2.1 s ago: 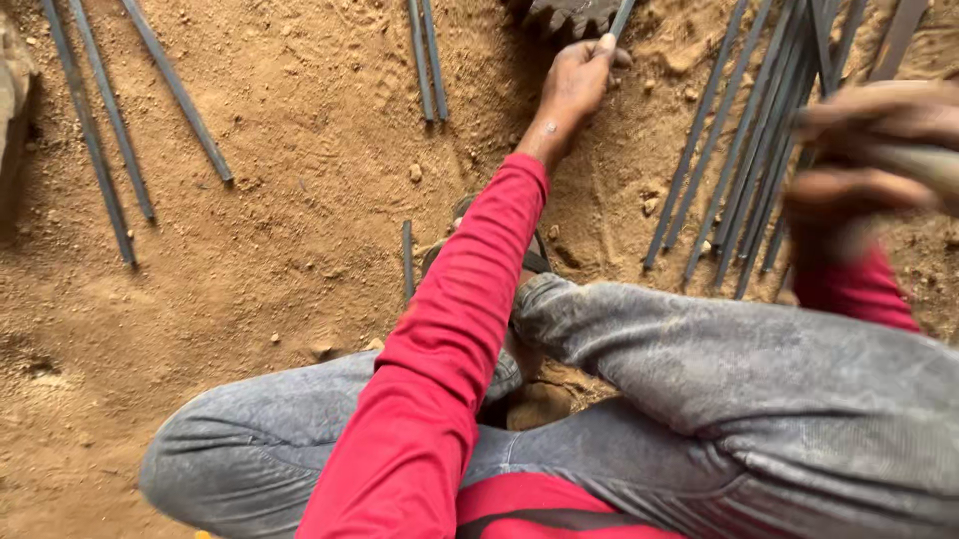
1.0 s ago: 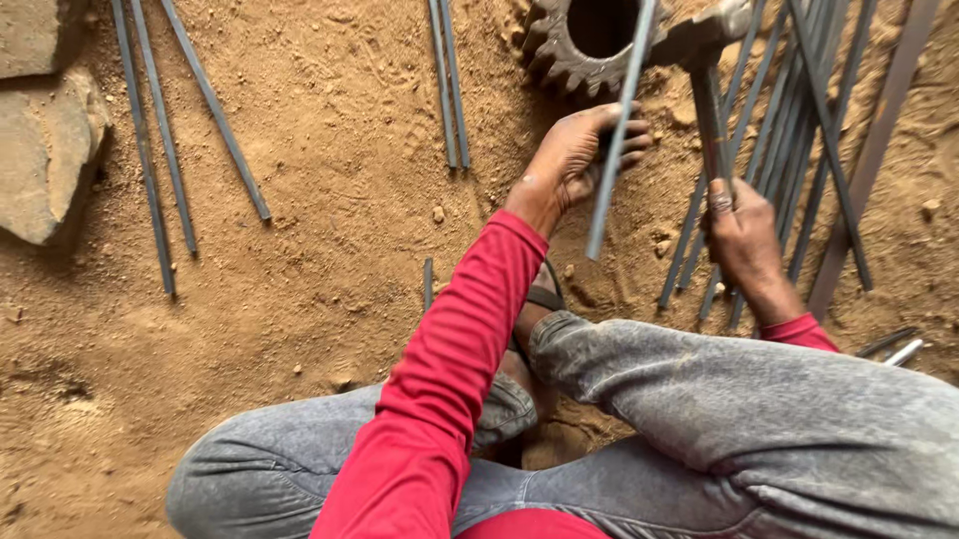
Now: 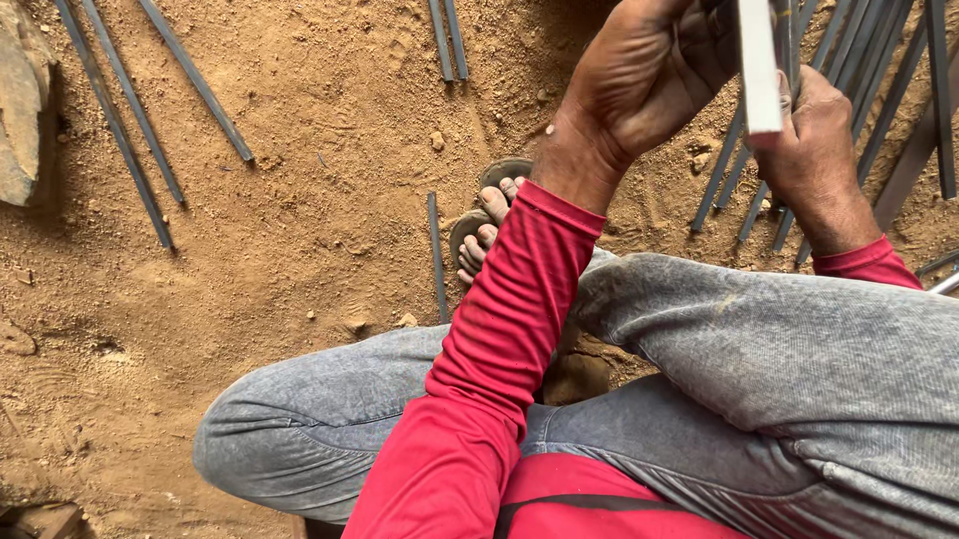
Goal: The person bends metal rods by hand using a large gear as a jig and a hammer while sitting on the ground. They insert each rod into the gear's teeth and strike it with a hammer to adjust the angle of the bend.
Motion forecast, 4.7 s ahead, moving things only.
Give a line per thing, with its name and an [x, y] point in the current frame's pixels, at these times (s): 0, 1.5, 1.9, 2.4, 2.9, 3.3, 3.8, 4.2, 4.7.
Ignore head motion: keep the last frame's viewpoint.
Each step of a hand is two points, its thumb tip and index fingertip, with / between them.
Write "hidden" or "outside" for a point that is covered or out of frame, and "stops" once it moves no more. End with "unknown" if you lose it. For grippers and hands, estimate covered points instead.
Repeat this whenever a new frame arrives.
hammer: [788, 52] outside outside outside outside [758, 27] [754, 70] [773, 40] [801, 16]
square metal rod: [758, 52] outside outside [634, 1] outside [730, 11] [773, 52] [741, 50] [751, 41]
left hand: outside [602, 65]/[601, 81] [570, 128]/[567, 132] [557, 150]/[556, 157] [582, 96]/[614, 103] outside outside outside outside
right hand: [768, 81]/[764, 101] [840, 50]/[811, 75] [909, 56]/[860, 72] [891, 22]/[863, 47] [799, 53]/[787, 93] [736, 82]/[747, 95] [741, 84]/[746, 94] [748, 91]/[752, 106] [751, 91]/[750, 96]

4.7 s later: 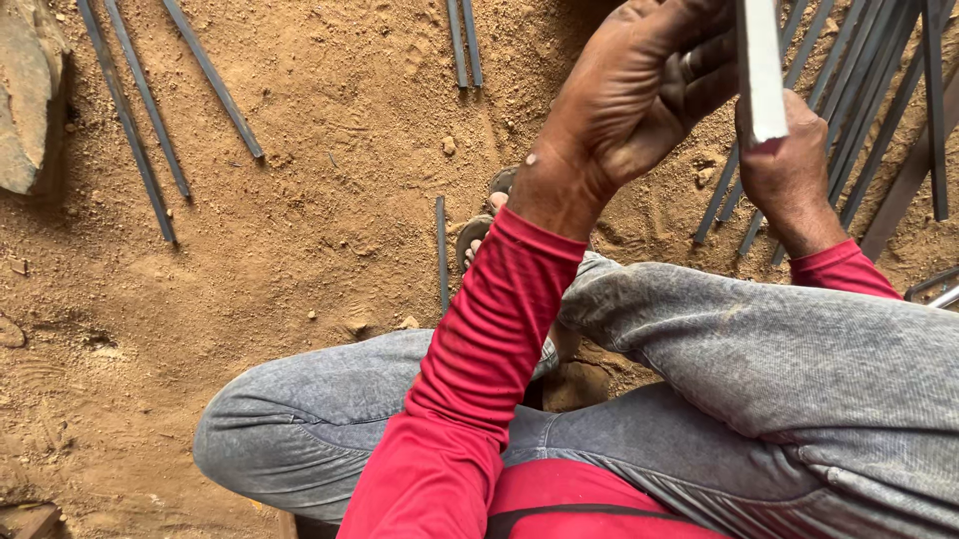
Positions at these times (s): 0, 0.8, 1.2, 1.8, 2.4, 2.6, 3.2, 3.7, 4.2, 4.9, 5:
hammer: [801, 41] outside outside outside outside outside outside outside outside outside outside
square metal rod: [761, 63] outside outside outside [182, 69] stops
square metal rod: [456, 42] [456, 42] [456, 42] [456, 42] [456, 42] [456, 42] outside outside [627, 10] outside [621, 11]
left hand: outside/[723, 5] outside/[642, 15] outside/[637, 13] [580, 75]/[589, 96] [343, 82]/[334, 79] [444, 15]/[429, 28] outside [411, 26]/[405, 21] [538, 166]/[528, 166] [543, 157]/[542, 166] [538, 158]/[538, 170]
right hand: [751, 110]/[750, 115] [813, 84]/[792, 107] [790, 43]/[791, 84] [766, 60]/[770, 79] [760, 60]/[772, 104] [764, 63]/[769, 95] [757, 66]/[762, 97] [756, 70]/[758, 102] [779, 62]/[772, 95] outside outside

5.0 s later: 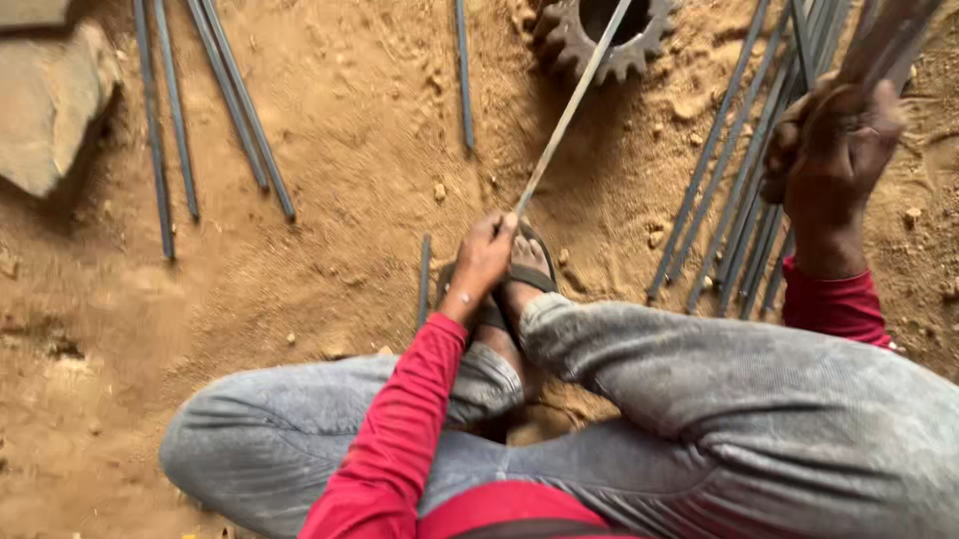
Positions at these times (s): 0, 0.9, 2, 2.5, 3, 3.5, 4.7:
hammer: [884, 48] [726, 21] [722, 156] [844, 160] [802, 72] [701, 95] [835, 64]
square metal rod: [574, 102] [582, 90] [664, 146] [602, 66] [590, 87] [592, 89] [583, 101]
left hand: [513, 215]/[512, 225] [524, 207]/[534, 228] [618, 114]/[649, 124] [590, 84]/[592, 113] [563, 149]/[561, 182] [591, 123]/[593, 105] [534, 217]/[528, 198]
right hand: [833, 86]/[796, 116] [723, 92]/[715, 130] [707, 177]/[708, 194] [781, 175]/[752, 174] [759, 109]/[736, 135] [694, 153]/[697, 182] [779, 130]/[755, 148]

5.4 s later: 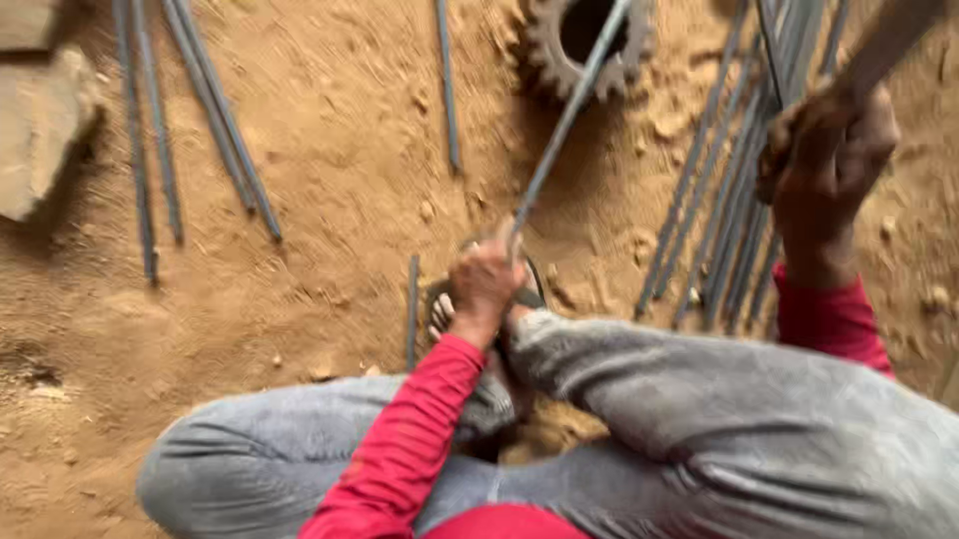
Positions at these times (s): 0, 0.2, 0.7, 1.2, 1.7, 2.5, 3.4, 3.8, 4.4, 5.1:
hammer: [884, 48] [763, 46] [717, 41] [781, 24] [798, 4] [718, 94] [693, 234] [720, 160] [814, 108] [673, 138]
square metal rod: [571, 114] [574, 111] [569, 113] [569, 119] [568, 113] [579, 106] [649, 175] [570, 136] [564, 146] [615, 140]
left hand: [519, 242]/[510, 222] [521, 240]/[508, 216] [520, 239]/[514, 222] [522, 239]/[518, 229] [530, 233]/[525, 217] [558, 183]/[569, 183] [597, 142]/[628, 149] [553, 174]/[557, 187] [534, 215]/[537, 230] [592, 137]/[629, 142]
right hand: [813, 108]/[782, 138] [746, 87]/[741, 118] [730, 94]/[734, 127] [794, 40]/[773, 93] [792, 34]/[775, 89] [727, 155]/[728, 191] [683, 230]/[687, 251] [716, 223]/[712, 243] [767, 143]/[745, 162] [670, 190]/[674, 208]

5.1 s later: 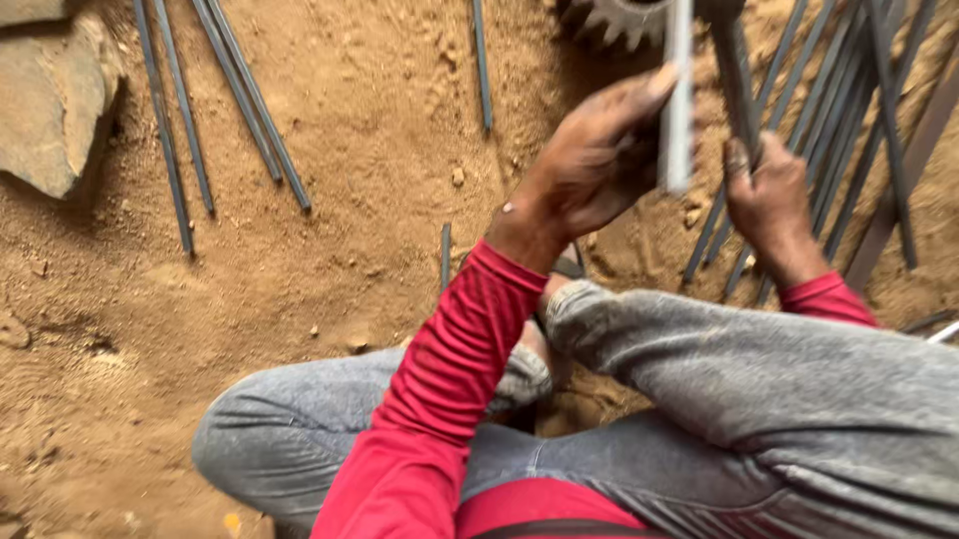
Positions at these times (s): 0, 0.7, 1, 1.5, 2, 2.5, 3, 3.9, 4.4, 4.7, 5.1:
hammer: [737, 82] [753, 127] [768, 117] [768, 41] [778, 24] [760, 124] [794, 104] [871, 59] [751, 62] [758, 64] [761, 67]
square metal rod: [677, 87] [688, 127] [638, 126] [624, 59] [611, 74] [702, 125] [707, 138] [628, 31] [605, 54] [378, 121] [241, 93]
left hand: [651, 83]/[693, 88] [668, 72]/[707, 84] [626, 91]/[649, 107] [584, 134]/[591, 155] [570, 182]/[578, 197] [670, 80]/[720, 78] [667, 96]/[717, 106] [612, 67]/[616, 88] [591, 109]/[606, 125] [438, 154]/[434, 144] [470, 68]/[455, 78]
right hand: [732, 143]/[735, 164] [737, 149]/[736, 162] [767, 142]/[761, 177] [775, 88]/[777, 116] [777, 85]/[781, 122] [742, 141]/[742, 142] [741, 153]/[746, 161] [800, 116]/[783, 134] [742, 139]/[744, 155] [743, 134]/[748, 165] [747, 135]/[750, 161]

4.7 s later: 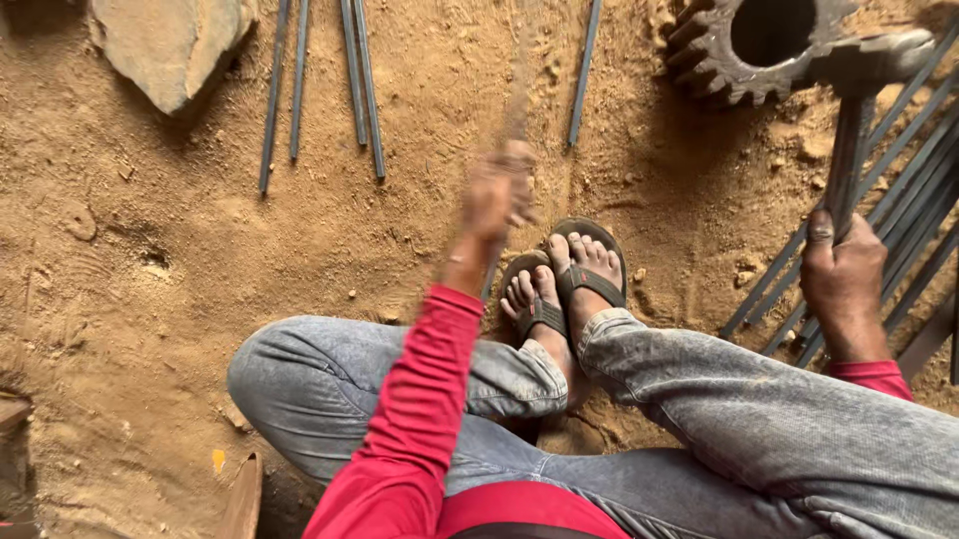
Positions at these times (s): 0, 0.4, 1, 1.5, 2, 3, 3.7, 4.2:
hammer: [850, 147] [852, 150] [850, 153] [894, 129] [944, 79] [859, 46] [811, 235] [817, 224]
square metal rod: [517, 105] [413, 52] stops
square metal rod: [584, 70] [584, 70] [647, 72] [741, 104] [719, 114] [721, 103] [847, 157] [810, 170]
left hand: [520, 159]/[517, 149] [568, 88]/[551, 93] [611, 150]/[604, 153] [599, 241]/[608, 212] [589, 252]/[590, 209] [603, 230]/[597, 222] [777, 125]/[816, 136] [745, 128]/[786, 144]
right hand: [818, 210]/[815, 241] [822, 211]/[818, 238] [825, 219]/[818, 238] [859, 207]/[838, 232] [922, 126]/[900, 156] [874, 131]/[859, 154] [786, 232]/[797, 248] [798, 234]/[797, 252]

